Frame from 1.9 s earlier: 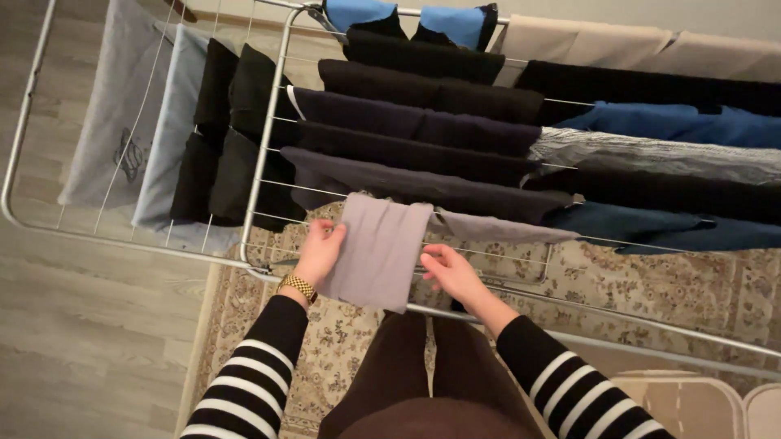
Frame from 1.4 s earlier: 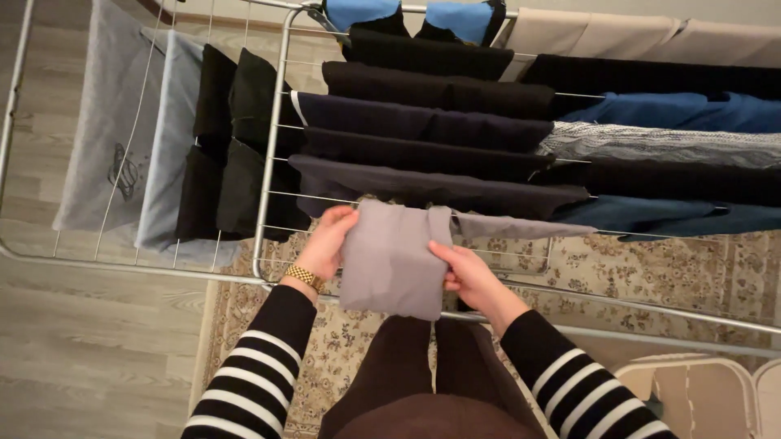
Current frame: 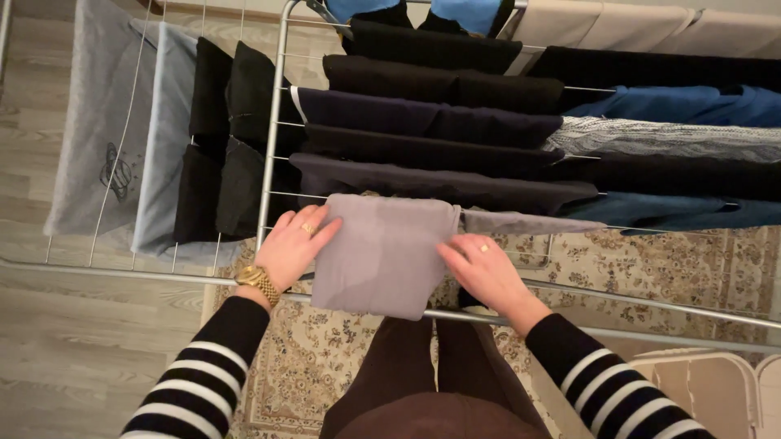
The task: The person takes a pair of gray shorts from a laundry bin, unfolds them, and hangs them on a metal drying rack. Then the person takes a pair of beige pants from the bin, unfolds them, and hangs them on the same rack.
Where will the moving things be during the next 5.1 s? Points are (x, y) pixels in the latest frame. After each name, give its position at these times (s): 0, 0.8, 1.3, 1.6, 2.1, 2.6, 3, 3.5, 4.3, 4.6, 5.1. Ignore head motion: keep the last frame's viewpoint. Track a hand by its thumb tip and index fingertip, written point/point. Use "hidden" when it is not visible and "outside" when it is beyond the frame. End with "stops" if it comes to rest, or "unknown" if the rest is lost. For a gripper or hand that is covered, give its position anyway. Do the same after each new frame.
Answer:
gray shorts: (425, 232) (416, 226) (417, 223) (421, 220) (420, 220) (420, 225) (422, 221) (423, 221) (432, 215) (434, 216) (444, 213)
left hand: (319, 238)/(335, 222) (345, 247)/(361, 230) (344, 233)/(361, 213) (341, 237)/(360, 215) (352, 230)/(356, 226) (342, 231)/(346, 221) (338, 243)/(362, 228) (344, 232)/(353, 211) (345, 216)/(334, 224) (345, 217)/(342, 222) (337, 214)/(323, 206)
right hand: (452, 259)/(441, 247) (431, 257)/(399, 246) (438, 256)/(415, 221) (437, 256)/(421, 228) (431, 265)/(407, 222) (438, 245)/(427, 231) (439, 236)/(419, 222) (434, 233)/(422, 219) (441, 235)/(441, 233) (439, 236)/(439, 234) (444, 231)/(455, 231)

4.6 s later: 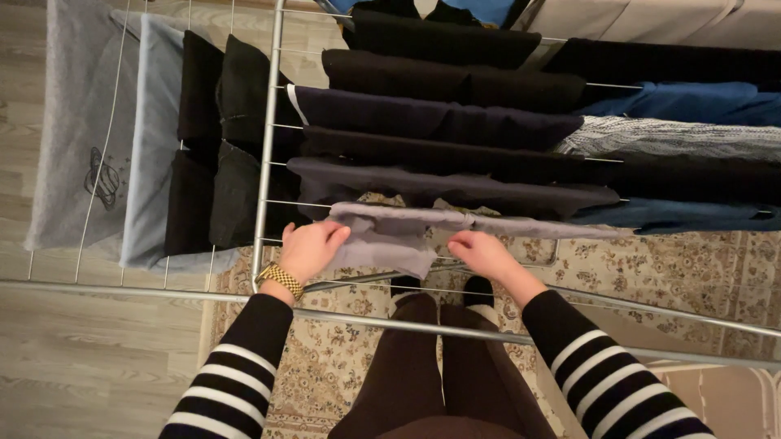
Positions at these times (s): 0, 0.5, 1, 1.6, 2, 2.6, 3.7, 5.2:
gray shorts: (442, 224) (452, 220) (452, 223) (453, 216) (459, 219) (457, 221) (513, 225) (655, 237)
left hand: (348, 228)/(344, 231) (339, 223)/(324, 213) (342, 219)/(338, 226) (324, 199)/(322, 205) (317, 212)/(315, 217) (446, 229)/(441, 210) (559, 243)/(538, 221) (701, 272)/(695, 234)
right hand: (447, 245)/(447, 242) (453, 239)/(463, 238) (465, 232)/(464, 236) (465, 211)/(467, 219) (463, 239)/(463, 235) (568, 242)/(582, 223) (695, 260)/(688, 231) outside

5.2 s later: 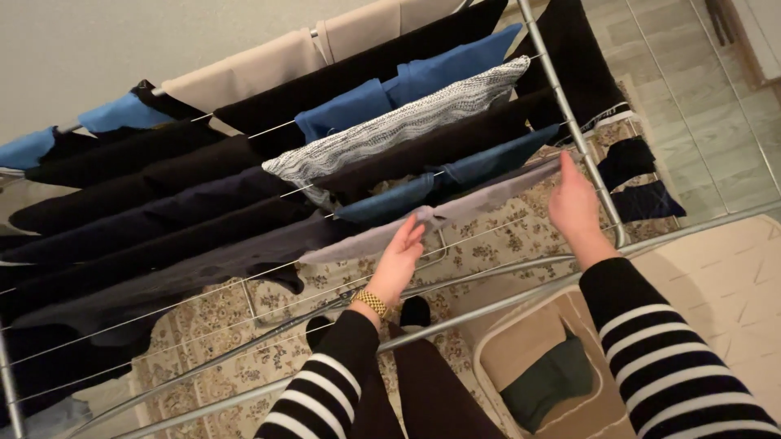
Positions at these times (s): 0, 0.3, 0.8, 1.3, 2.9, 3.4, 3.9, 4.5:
gray shorts: (433, 217) (433, 216) (450, 212) stops
beige garment: (525, 346) (525, 346) (525, 346) (525, 346) (508, 329) (514, 326) (529, 356) outside
left hand: (418, 250)/(408, 216) (407, 266)/(404, 231) (391, 331)/(400, 293) (377, 435)/(397, 401) unknown
right hand: (564, 186)/(564, 153) (562, 194)/(562, 157) (545, 297)/(552, 266) (520, 420)/(528, 393) (542, 324)/(560, 322) (521, 338)/(535, 328) (534, 397)/(550, 384) outside

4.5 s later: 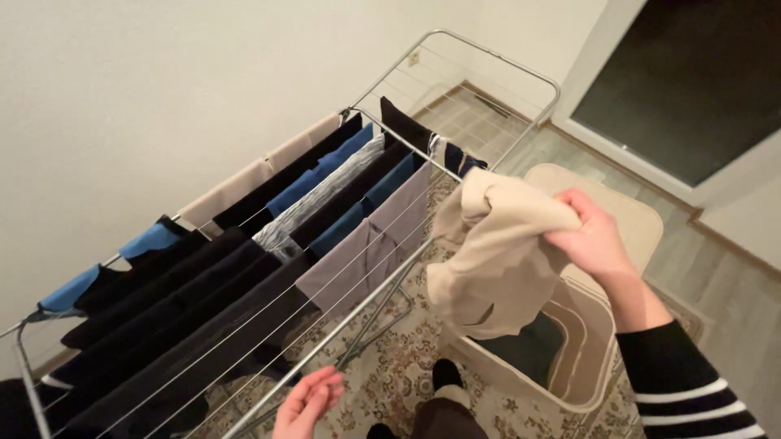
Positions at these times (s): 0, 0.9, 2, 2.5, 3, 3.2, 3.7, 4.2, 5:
beige garment: (498, 254) (343, 272) (330, 320) (302, 337) outside outside outside outside outside
left hand: (326, 389)/(333, 370) (338, 399)/(326, 347) (328, 290)/(191, 303) (336, 306)/(104, 309) unknown
right hand: (549, 237)/(551, 218) (396, 211)/(397, 180) (399, 310)/(379, 309) (382, 342)/(356, 322) (373, 327)/(372, 327) (380, 311)/(394, 311) (325, 359)/(326, 353) outside outside/(281, 415)

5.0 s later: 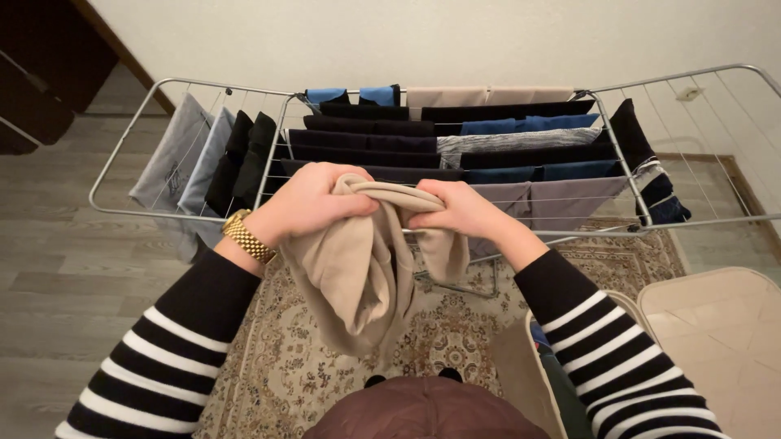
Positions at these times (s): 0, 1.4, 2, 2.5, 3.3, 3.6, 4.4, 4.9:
beige garment: (366, 262) (346, 245) (341, 213) (335, 203) (319, 258) (328, 262) (376, 263) (396, 257)
left hand: (378, 206)/(382, 196) (335, 148)/(333, 146) (307, 113)/(324, 109) (241, 86)/(269, 85) (158, 233)/(170, 219) (162, 275)/(168, 269) (246, 326)/(249, 324) (267, 342)/(256, 338)
right hand: (406, 229)/(413, 204) (382, 226)/(387, 216) (410, 237)/(411, 241) (449, 250)/(450, 251) (514, 201)/(515, 194) (510, 176)/(509, 172) (456, 142)/(453, 141) (409, 190)/(406, 193)

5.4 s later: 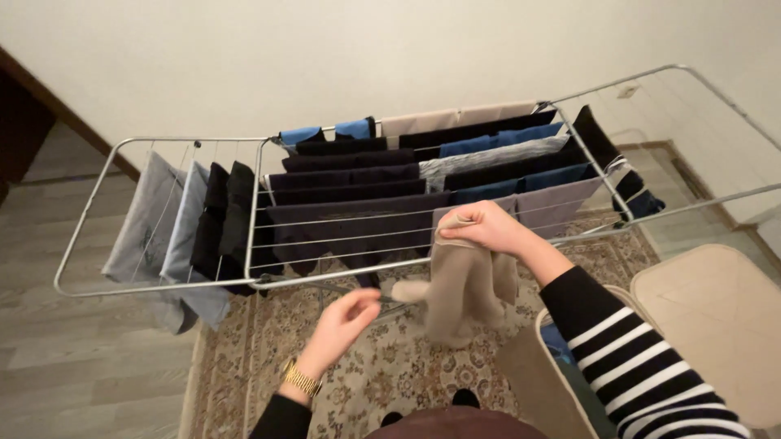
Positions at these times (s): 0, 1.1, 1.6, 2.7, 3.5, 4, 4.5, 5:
beige garment: (466, 278) (436, 272) (427, 268) (378, 254) (393, 262) (399, 254) (396, 258) (399, 250)
left hand: (379, 309)/(381, 291) (453, 195)/(447, 207) (437, 170)/(441, 179) (309, 161)/(308, 175) (230, 219)/(234, 222) (243, 227)/(247, 229) (241, 221)/(250, 221) (230, 197)/(242, 191)
right hand: (440, 233)/(438, 235) (452, 190)/(438, 186) (428, 246)/(436, 236) (506, 251)/(504, 244) (561, 184)/(559, 179) (561, 173)/(565, 173) (555, 177)/(551, 183) (571, 149)/(569, 163)

